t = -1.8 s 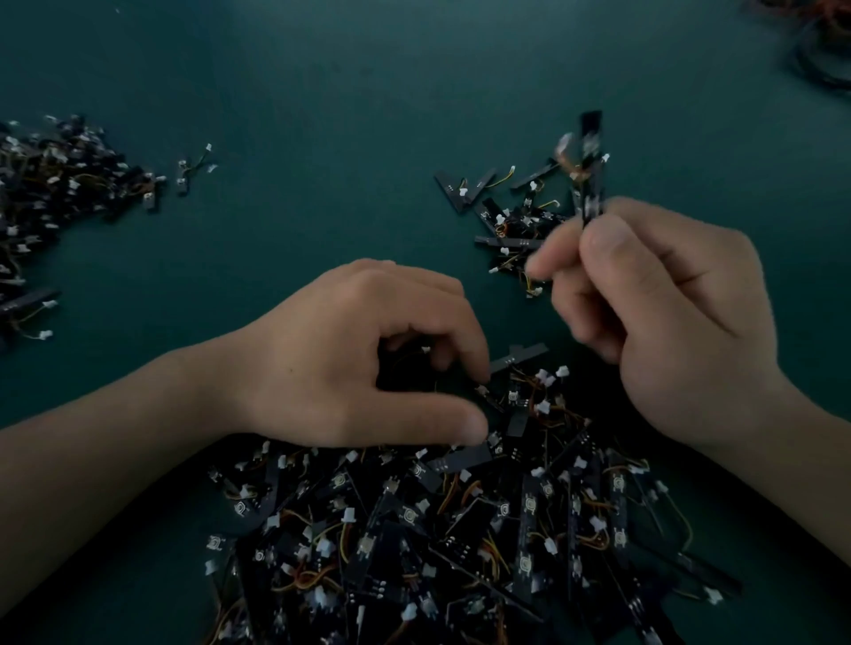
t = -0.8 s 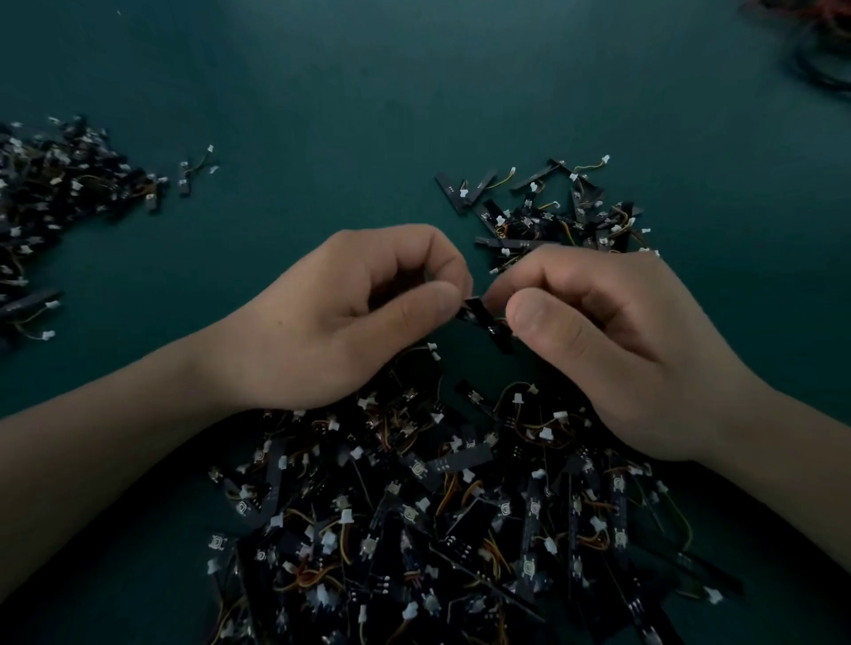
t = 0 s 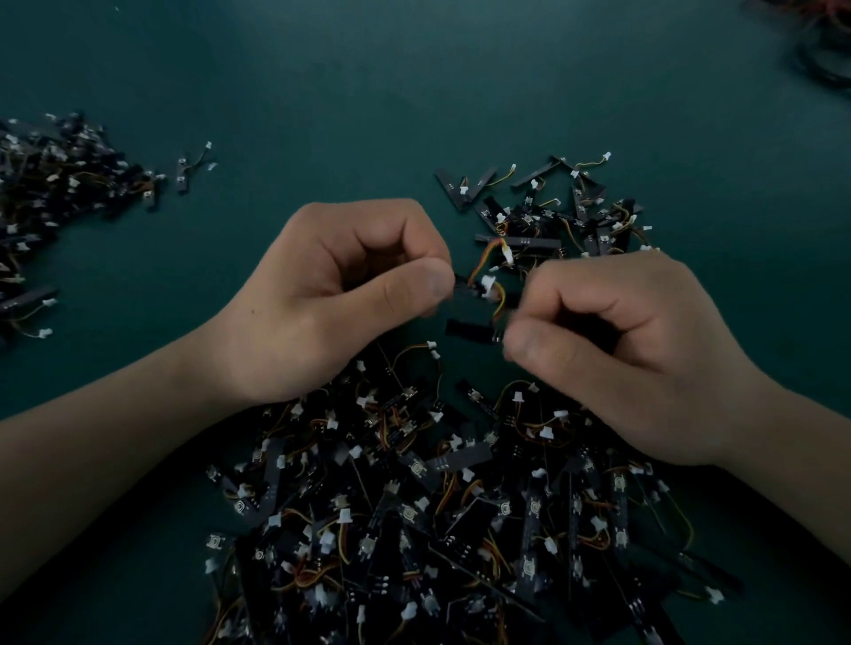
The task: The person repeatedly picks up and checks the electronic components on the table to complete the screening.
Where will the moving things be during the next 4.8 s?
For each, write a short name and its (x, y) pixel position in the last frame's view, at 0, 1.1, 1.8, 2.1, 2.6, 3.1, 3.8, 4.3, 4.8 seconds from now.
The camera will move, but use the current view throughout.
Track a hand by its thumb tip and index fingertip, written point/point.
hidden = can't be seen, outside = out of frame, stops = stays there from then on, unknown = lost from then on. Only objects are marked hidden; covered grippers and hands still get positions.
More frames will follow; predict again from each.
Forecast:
black circuit strip with wire: (471, 283) (479, 318) (478, 319) (564, 189) hidden hidden hidden hidden hidden
left hand: (444, 263)/(425, 301) (461, 300)/(423, 327) (454, 294)/(429, 325) (480, 373)/(505, 328) (462, 406)/(469, 395) (465, 409)/(495, 372) (457, 286)/(453, 297) (470, 293)/(434, 314) (463, 306)/(422, 323)
right hand: (501, 323)/(525, 361) (495, 312)/(533, 359) (496, 318)/(544, 382) (575, 229)/(563, 301) (542, 243)/(508, 285) (527, 268)/(507, 320) (496, 312)/(502, 347) (499, 309)/(514, 343) (499, 304)/(522, 345)

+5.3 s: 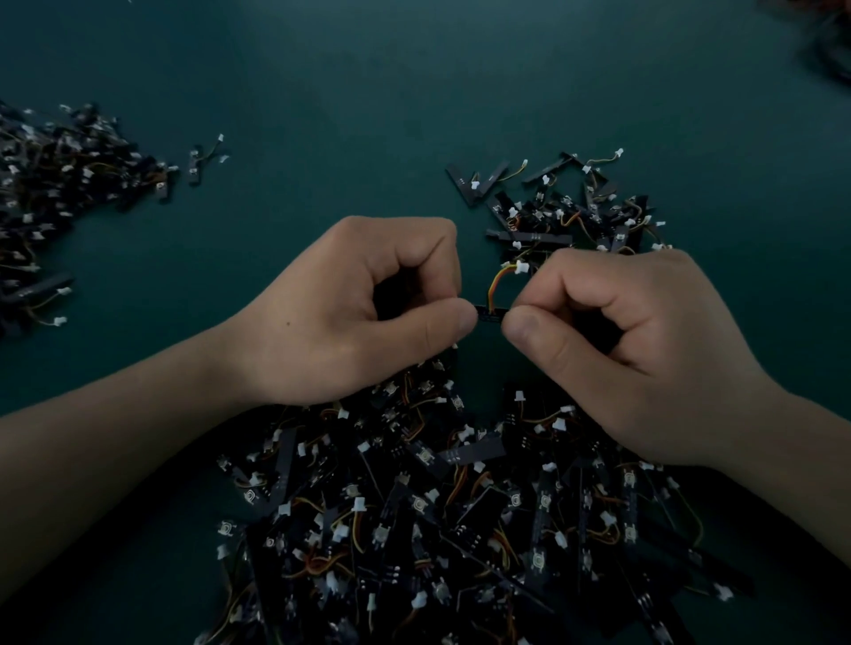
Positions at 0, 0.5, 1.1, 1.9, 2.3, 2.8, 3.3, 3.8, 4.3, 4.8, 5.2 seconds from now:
black circuit strip with wire: hidden hidden hidden hidden hidden (446, 384) (486, 323) (494, 302) (490, 303) (509, 285) hidden
black circuit strip with wire: hidden hidden hidden hidden hidden hidden hidden (459, 379) (459, 379) (459, 379) (470, 394)
left hand: (474, 306)/(427, 322) (472, 310)/(430, 326) (467, 305)/(432, 319) (441, 377)/(467, 382) (460, 383)/(456, 392) (407, 383)/(484, 382) (469, 316)/(480, 297) (482, 303)/(448, 324) (477, 302)/(442, 322) (468, 291)/(477, 303) (452, 391)/(481, 394)
right hand: (502, 305)/(525, 339) (502, 309)/(531, 345) (506, 312)/(554, 367) (554, 246)/(522, 269) (536, 273)/(510, 302) (509, 298)/(508, 345) (486, 326)/(503, 351) (509, 295)/(525, 333) (509, 300)/(525, 335) (532, 283)/(552, 342) (543, 256)/(519, 241)

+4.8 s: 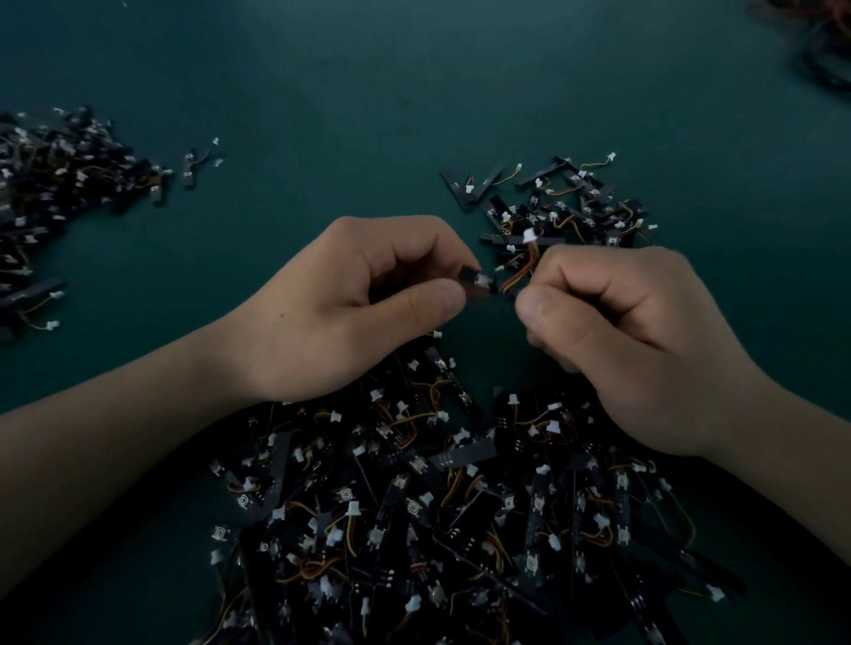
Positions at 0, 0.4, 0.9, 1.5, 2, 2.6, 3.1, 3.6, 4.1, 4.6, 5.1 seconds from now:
black circuit strip with wire: (453, 382) (464, 396) (489, 314) (492, 298) (492, 297) (492, 306) (495, 301) (482, 313) (506, 280) hidden hidden
left hand: (462, 294)/(471, 306) (446, 394)/(476, 397) (485, 310)/(474, 307) (475, 305)/(448, 318) (481, 305)/(449, 314) (476, 315)/(445, 327) (478, 294)/(454, 328) (464, 315)/(435, 336) (472, 294)/(476, 288) (462, 394)/(475, 400) (442, 387)/(445, 395)
right hand: (525, 287)/(546, 345) (536, 259)/(513, 245) (490, 315)/(515, 354) (513, 289)/(522, 316) (519, 285)/(514, 305) (514, 292)/(516, 315) (520, 272)/(524, 319) (501, 299)/(520, 334) (531, 274)/(562, 332) (559, 235)/(531, 247) (539, 258)/(517, 275)

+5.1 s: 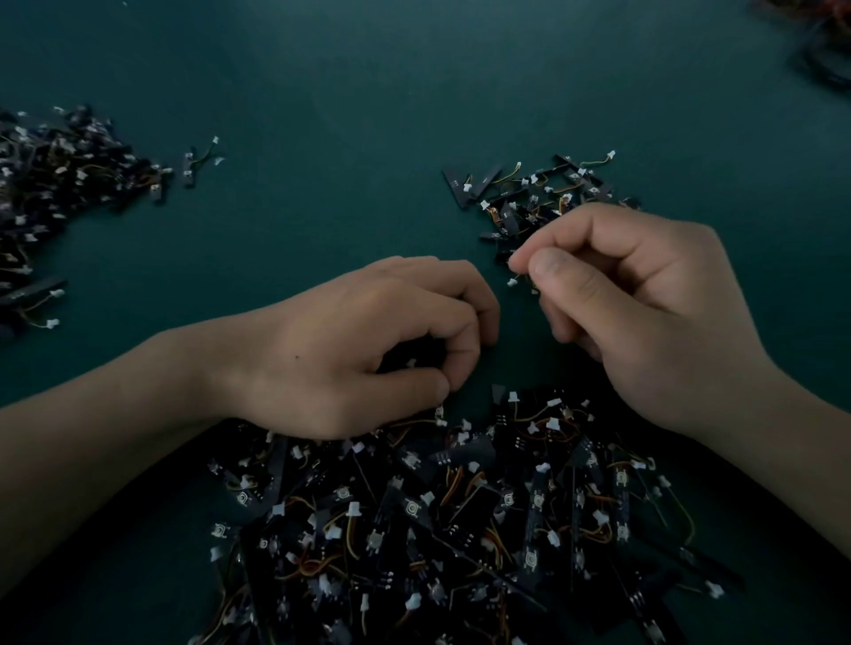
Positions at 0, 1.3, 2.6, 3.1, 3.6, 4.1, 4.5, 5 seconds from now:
black circuit strip with wire: hidden (457, 273) (484, 306) (513, 266) hidden hidden hidden hidden
black circuit strip with wire: hidden (475, 349) (491, 377) (491, 377) (475, 388) (474, 389) (486, 327) (491, 306)
left hand: (441, 384)/(445, 393) (439, 253)/(423, 237) (469, 301)/(454, 320) (470, 286)/(481, 273) (463, 381)/(461, 386) (470, 388)/(472, 379) (475, 316)/(457, 318) (451, 285)/(439, 292)
right hand: (538, 255)/(516, 272) (474, 357)/(508, 370) (501, 304)/(532, 355) (538, 273)/(553, 343) (555, 244)/(513, 278) (537, 260)/(506, 303) (507, 309)/(501, 344) (511, 302)/(517, 365)

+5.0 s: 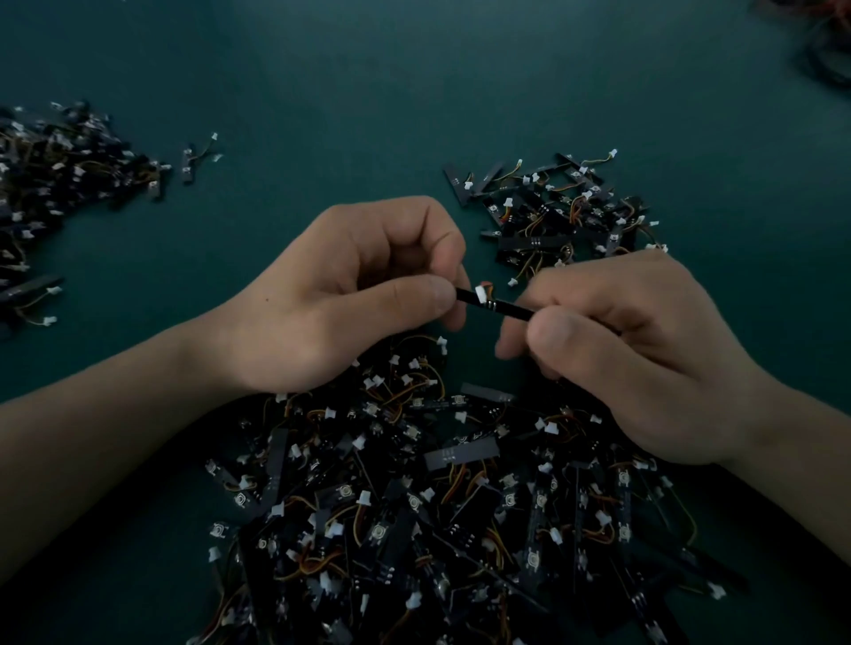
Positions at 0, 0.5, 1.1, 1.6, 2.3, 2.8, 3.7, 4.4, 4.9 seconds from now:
black circuit strip with wire: (493, 305) (492, 309) (490, 299) (487, 310) (482, 318) hidden hidden hidden hidden
left hand: (453, 283)/(440, 291) (467, 293)/(457, 314) (473, 289)/(442, 324) (470, 302)/(429, 330) (464, 300)/(442, 328) (465, 385)/(479, 379) (479, 306)/(480, 298) (468, 297)/(444, 317) (468, 298)/(442, 321)
right hand: (513, 300)/(518, 364) (513, 298)/(500, 348) (511, 288)/(512, 335) (508, 298)/(515, 345) (494, 314)/(568, 372) (537, 258)/(500, 287) (494, 315)/(503, 352) (506, 293)/(532, 340) (506, 300)/(543, 347)

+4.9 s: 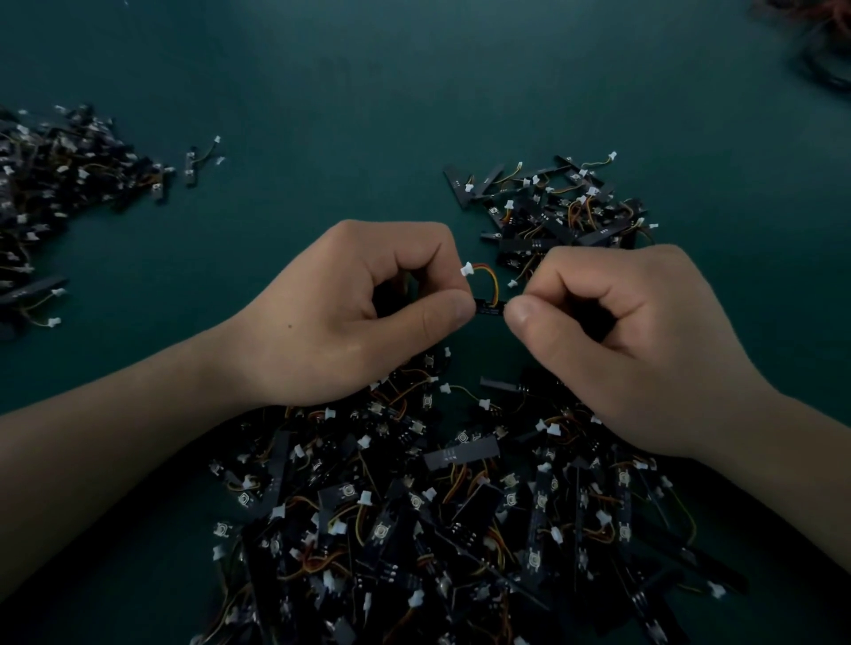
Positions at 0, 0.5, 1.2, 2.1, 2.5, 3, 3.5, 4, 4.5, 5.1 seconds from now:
black circuit strip with wire: (489, 307) (538, 244) hidden hidden hidden hidden hidden hidden hidden hidden
black circuit strip with wire: (513, 388) (513, 388) (506, 323) (490, 303) (490, 311) (544, 241) hidden hidden hidden hidden
black circuit strip with wire: hidden hidden hidden hidden hidden hidden hidden hidden (496, 371) (509, 291)
left hand: (469, 299)/(443, 322) (474, 278)/(483, 268) (464, 322)/(465, 331) (464, 303)/(443, 313) (464, 309)/(443, 316) (429, 294)/(483, 264) (451, 327)/(460, 340) (459, 373)/(472, 376) (472, 321)/(477, 311) (493, 324)/(487, 331)
right hand: (506, 301)/(543, 348) (558, 245)/(569, 310) (551, 254)/(530, 322) (506, 297)/(529, 349) (506, 306)/(536, 357) (562, 248)/(557, 307) (533, 257)/(521, 303) (511, 282)/(505, 324) (502, 307)/(506, 340) (511, 293)/(520, 315)

